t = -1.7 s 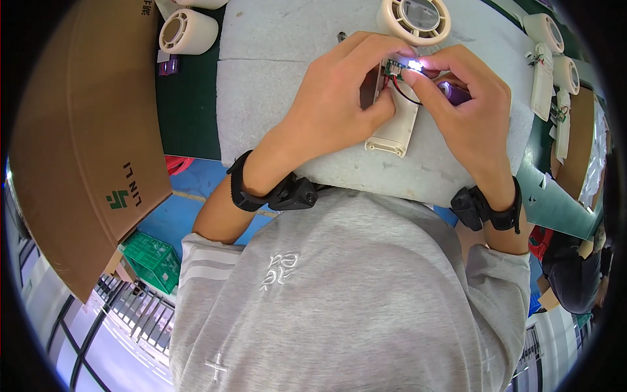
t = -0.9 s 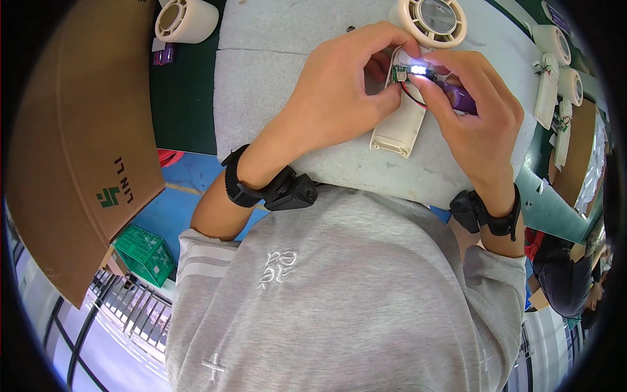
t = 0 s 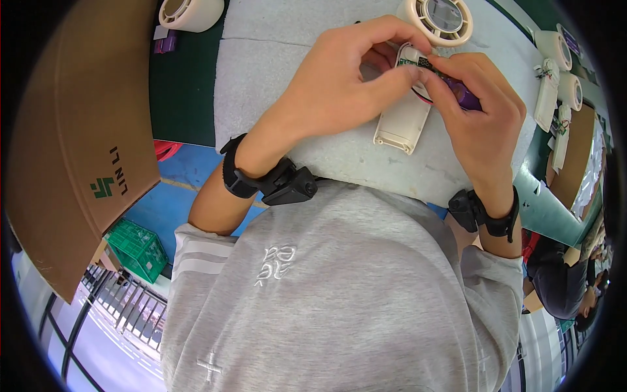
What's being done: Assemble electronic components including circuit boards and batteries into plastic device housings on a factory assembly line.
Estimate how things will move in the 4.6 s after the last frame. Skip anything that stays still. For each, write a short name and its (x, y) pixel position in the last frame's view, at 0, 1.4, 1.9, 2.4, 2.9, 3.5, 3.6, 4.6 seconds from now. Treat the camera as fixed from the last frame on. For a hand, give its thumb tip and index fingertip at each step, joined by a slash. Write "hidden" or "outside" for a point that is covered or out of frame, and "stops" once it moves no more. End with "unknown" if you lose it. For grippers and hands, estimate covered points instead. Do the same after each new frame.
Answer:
white handheld fan housing: (415, 83) (410, 70) (410, 70) (397, 64) (383, 65) (401, 61) (403, 62) (417, 61)
purple battery pack: (462, 94) (446, 115) (449, 116) (437, 109) (442, 116) (441, 154) (442, 158) (414, 126)
small green circuit board: (415, 64) (414, 79) (413, 78) (406, 74) (397, 74) (413, 72) (412, 74) (427, 79)
left hand: (409, 82)/(426, 52) (395, 88)/(426, 73) (390, 86)/(423, 67) (387, 86)/(417, 67) (381, 83)/(405, 62) (396, 85)/(422, 62) (395, 87)/(420, 62) (404, 83)/(429, 69)
right hand: (424, 75)/(435, 59) (454, 140)/(458, 133) (455, 134)/(464, 136) (453, 123)/(456, 115) (526, 139)/(546, 125) (444, 173)/(422, 94) (446, 198)/(424, 98) (412, 157)/(419, 94)

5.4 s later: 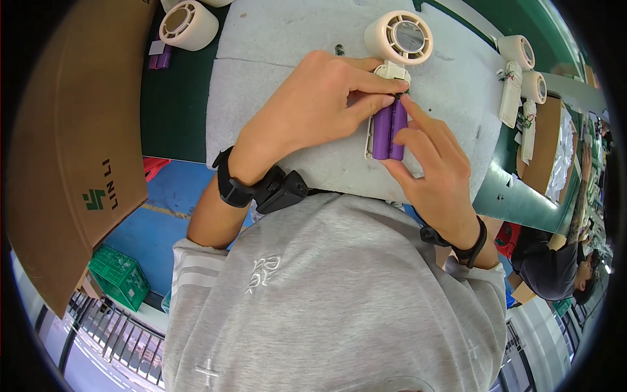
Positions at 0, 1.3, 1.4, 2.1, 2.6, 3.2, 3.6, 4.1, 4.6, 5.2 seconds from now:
white handheld fan housing: (394, 78) (405, 58) (435, 8) outside outside outside outside hidden hidden hidden
purple battery pack: (389, 128) (395, 102) (431, 37) outside outside outside outside hidden hidden hidden
small green circuit board: (401, 93) (401, 67) (435, 12) hidden hidden hidden hidden hidden hidden hidden
white handheld fan housing: (186, 22) (186, 22) (186, 22) (186, 19) (175, 44) (485, 98) (416, 67) (397, 81) stops
purple battery pack: (159, 54) (159, 54) (159, 54) hidden hidden hidden (463, 25) (441, 45) (423, 58) (396, 101)
small green circuit board: hidden hidden hidden hidden (177, 10) (515, 96) (415, 99) (386, 117) (363, 90) (365, 95)
left hand: (387, 106)/(403, 86) (378, 107)/(397, 60) (361, 82)/(369, 32) (221, 39)/(184, 18) (199, 64)/(166, 47) (423, 160)/(475, 83) (335, 79)/(397, 63) (353, 68)/(382, 58) (373, 106)/(367, 78) (365, 106)/(373, 94)
right hand: (392, 160)/(399, 136) (395, 127)/(409, 76) (435, 70)/(451, 28) (417, 46)/(416, 41) (413, 44)/(412, 39) (444, 39)/(385, 37) (499, 30)/(460, 8) (459, 27)/(441, 26) (422, 55)/(426, 41) (393, 99)/(389, 81)

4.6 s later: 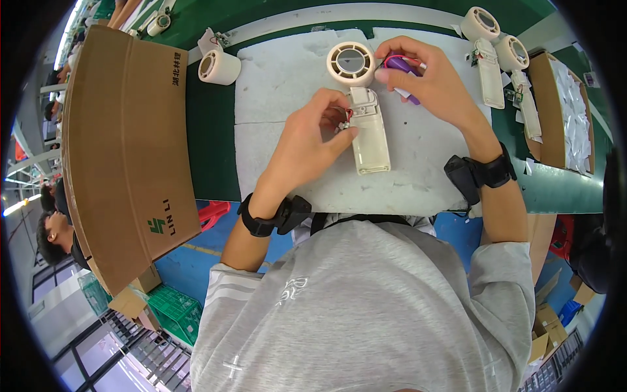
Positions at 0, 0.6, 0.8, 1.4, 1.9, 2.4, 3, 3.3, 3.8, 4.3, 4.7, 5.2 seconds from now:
purple battery pack: (404, 76) (392, 124) (393, 125) (393, 133) (397, 131) (401, 130) (401, 126) (403, 125) (407, 122) (403, 112) stops
small green circuit board: (345, 124) (345, 128) (343, 127) (346, 127) (344, 124) (344, 125) (338, 116) (342, 107) (333, 115) (337, 115) stops
left hand: (359, 135)/(347, 113) (350, 137)/(352, 125) (350, 136)/(351, 124) (342, 135)/(353, 118) (355, 134)/(355, 122) (353, 137)/(353, 125) (352, 131)/(355, 111) (353, 137)/(357, 122) (348, 120)/(349, 115) (344, 132)/(344, 103) stops
right hand: (379, 77)/(382, 63) (370, 124)/(360, 111) (369, 126)/(362, 117) (373, 133)/(373, 128) (372, 133)/(372, 126) (378, 118)/(380, 118) (349, 139)/(367, 127) (347, 152)/(365, 133) (365, 122)/(359, 113) stops

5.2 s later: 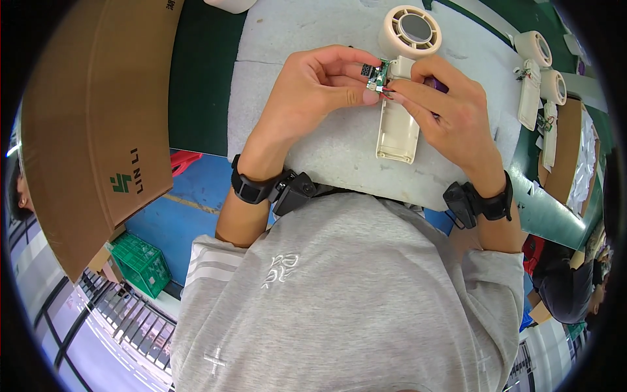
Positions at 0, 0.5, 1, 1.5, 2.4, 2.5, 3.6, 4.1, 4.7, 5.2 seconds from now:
purple battery pack: (436, 91) (434, 93) (432, 94) (432, 106) (436, 99) (436, 98) (437, 100) (440, 100) (442, 98) (447, 95)
small green circuit board: (376, 76) (378, 74) (380, 74) (386, 73) (405, 75) (404, 74) (401, 80) (403, 87) stops
left hand: (372, 97)/(377, 64) (375, 95)/(377, 63) (375, 96)/(379, 63) (376, 93)/(387, 59) (375, 89)/(390, 68) (375, 88)/(390, 69) (387, 99)/(402, 65) (388, 102)/(401, 72) (391, 101)/(394, 75) (383, 97)/(406, 73)
right hand: (400, 98)/(396, 86) (403, 97)/(397, 86) (403, 99)/(399, 89) (402, 96)/(400, 89) (407, 89)/(407, 59) (407, 89)/(407, 59) (410, 80)/(417, 71) (411, 93)/(412, 73) (410, 87)/(415, 73) (415, 80)/(424, 70)

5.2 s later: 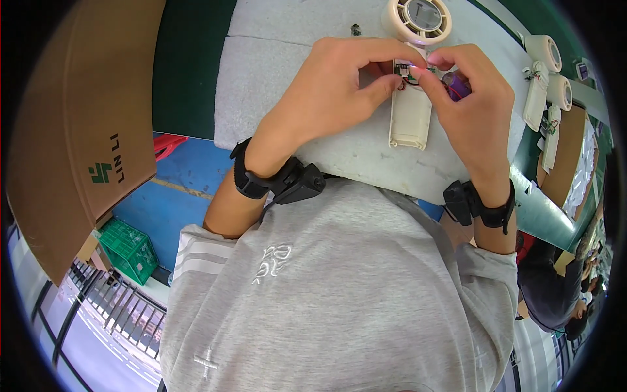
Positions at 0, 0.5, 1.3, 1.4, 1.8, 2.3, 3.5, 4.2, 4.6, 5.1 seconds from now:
white handheld fan housing: (413, 71) (413, 84) (398, 76) (399, 77) (403, 76) (403, 74) (394, 80) (395, 80) (379, 92) (373, 83)
purple battery pack: (457, 86) (457, 125) (433, 122) (433, 121) (437, 121) (438, 123) (428, 165) (409, 166) (388, 134) (383, 124)
left hand: (387, 82)/(414, 59) (393, 81)/(419, 64) (390, 75)/(414, 59) (389, 74)/(413, 58) (381, 78)/(411, 60) (382, 77)/(411, 59) (397, 82)/(421, 60) (399, 84)/(421, 64) (406, 72)/(427, 59) (403, 69)/(423, 56)
right hand: (423, 67)/(434, 58) (427, 109)/(432, 80) (455, 124)/(456, 114) (452, 126)/(454, 115) (455, 124)/(457, 111) (454, 123)/(459, 119) (443, 150)/(432, 84) (434, 178)/(432, 95) (410, 147)/(410, 88) (411, 147)/(412, 108)

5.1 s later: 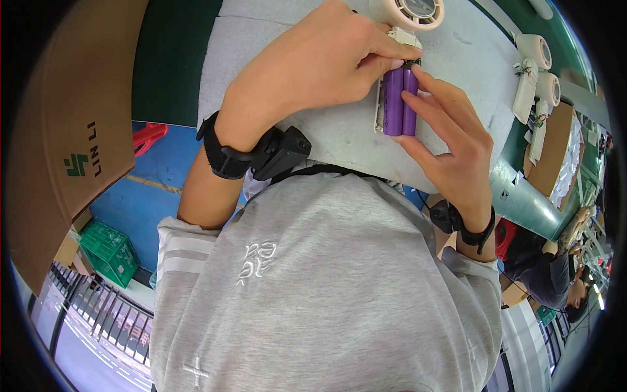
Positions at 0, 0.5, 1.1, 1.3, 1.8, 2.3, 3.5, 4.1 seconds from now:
white handheld fan housing: (404, 53) (395, 56) (414, 34) (429, 40) (449, 5) hidden hidden hidden
purple battery pack: (400, 101) (392, 101) (407, 91) (423, 99) (447, 56) hidden hidden hidden
left hand: (402, 55)/(422, 44) (403, 71)/(425, 49) (381, 88)/(407, 52) (381, 97)/(404, 55) (381, 60)/(400, 17) (357, 22)/(362, 18) (360, 33)/(365, 25) (373, 39)/(380, 32)
right hand: (403, 136)/(407, 95) (404, 130)/(415, 108) (397, 126)/(406, 59) (389, 136)/(395, 74) (398, 95)/(407, 39) unknown

